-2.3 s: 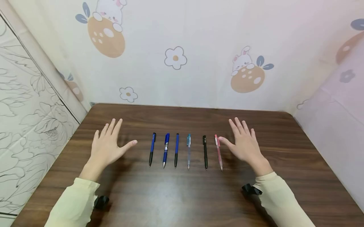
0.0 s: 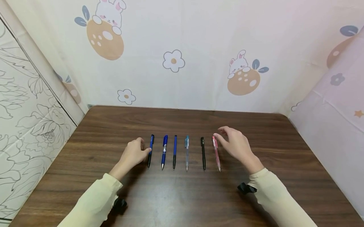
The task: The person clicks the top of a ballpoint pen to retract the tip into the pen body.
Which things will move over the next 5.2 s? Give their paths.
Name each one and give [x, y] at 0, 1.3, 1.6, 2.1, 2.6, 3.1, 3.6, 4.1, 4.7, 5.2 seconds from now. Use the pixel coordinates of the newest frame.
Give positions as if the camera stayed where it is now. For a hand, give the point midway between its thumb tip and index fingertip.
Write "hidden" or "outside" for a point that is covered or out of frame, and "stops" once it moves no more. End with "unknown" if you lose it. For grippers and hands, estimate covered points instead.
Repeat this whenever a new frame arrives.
slim blue pen with black grip: [151, 151] [151, 151] [152, 149] [151, 147] [156, 147] [160, 148] [163, 148] [168, 149] [174, 151] [177, 151]
left hand: [152, 147] [156, 152] [155, 151] [155, 149] [161, 148] [165, 148] [169, 148] [173, 149] [179, 151] [182, 152]
right hand: [223, 133] [216, 138] [213, 139] [210, 139] [205, 137] [202, 137] [201, 138] [197, 140] [192, 135] [191, 134]

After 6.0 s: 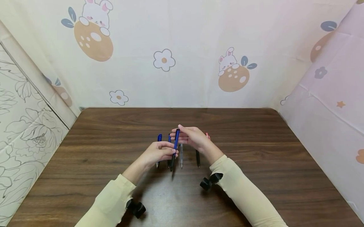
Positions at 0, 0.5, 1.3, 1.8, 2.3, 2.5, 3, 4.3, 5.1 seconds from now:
left hand: [180, 150] [181, 152] [185, 157] stops

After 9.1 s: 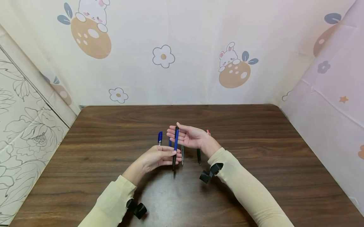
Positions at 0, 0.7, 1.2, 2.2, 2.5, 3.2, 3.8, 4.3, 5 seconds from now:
slim blue pen with black grip: [175, 149] [174, 149] [169, 149] [152, 147] [150, 146] [145, 147] [136, 148] stops
left hand: [184, 153] [181, 152] [176, 152] [158, 149] [156, 148] [148, 150] [140, 153] stops
right hand: [178, 125] [177, 126] [181, 128] [186, 130] [190, 128] [193, 128] stops

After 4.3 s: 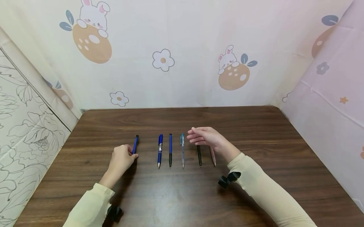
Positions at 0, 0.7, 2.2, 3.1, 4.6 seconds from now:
left hand: [139, 156] [141, 156] [159, 150] [167, 151] [163, 145]
right hand: [196, 131] [194, 131] [188, 136] [186, 136] [185, 138]

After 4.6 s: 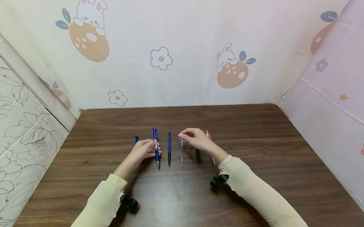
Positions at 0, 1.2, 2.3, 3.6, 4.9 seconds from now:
thick blue pen with white label: [156, 146] [166, 146] [171, 151] [173, 152] [175, 149]
left hand: [162, 144] [172, 144] [177, 150] [182, 155] [182, 153]
right hand: [184, 136] [179, 133] [177, 131] [178, 132] [177, 128]

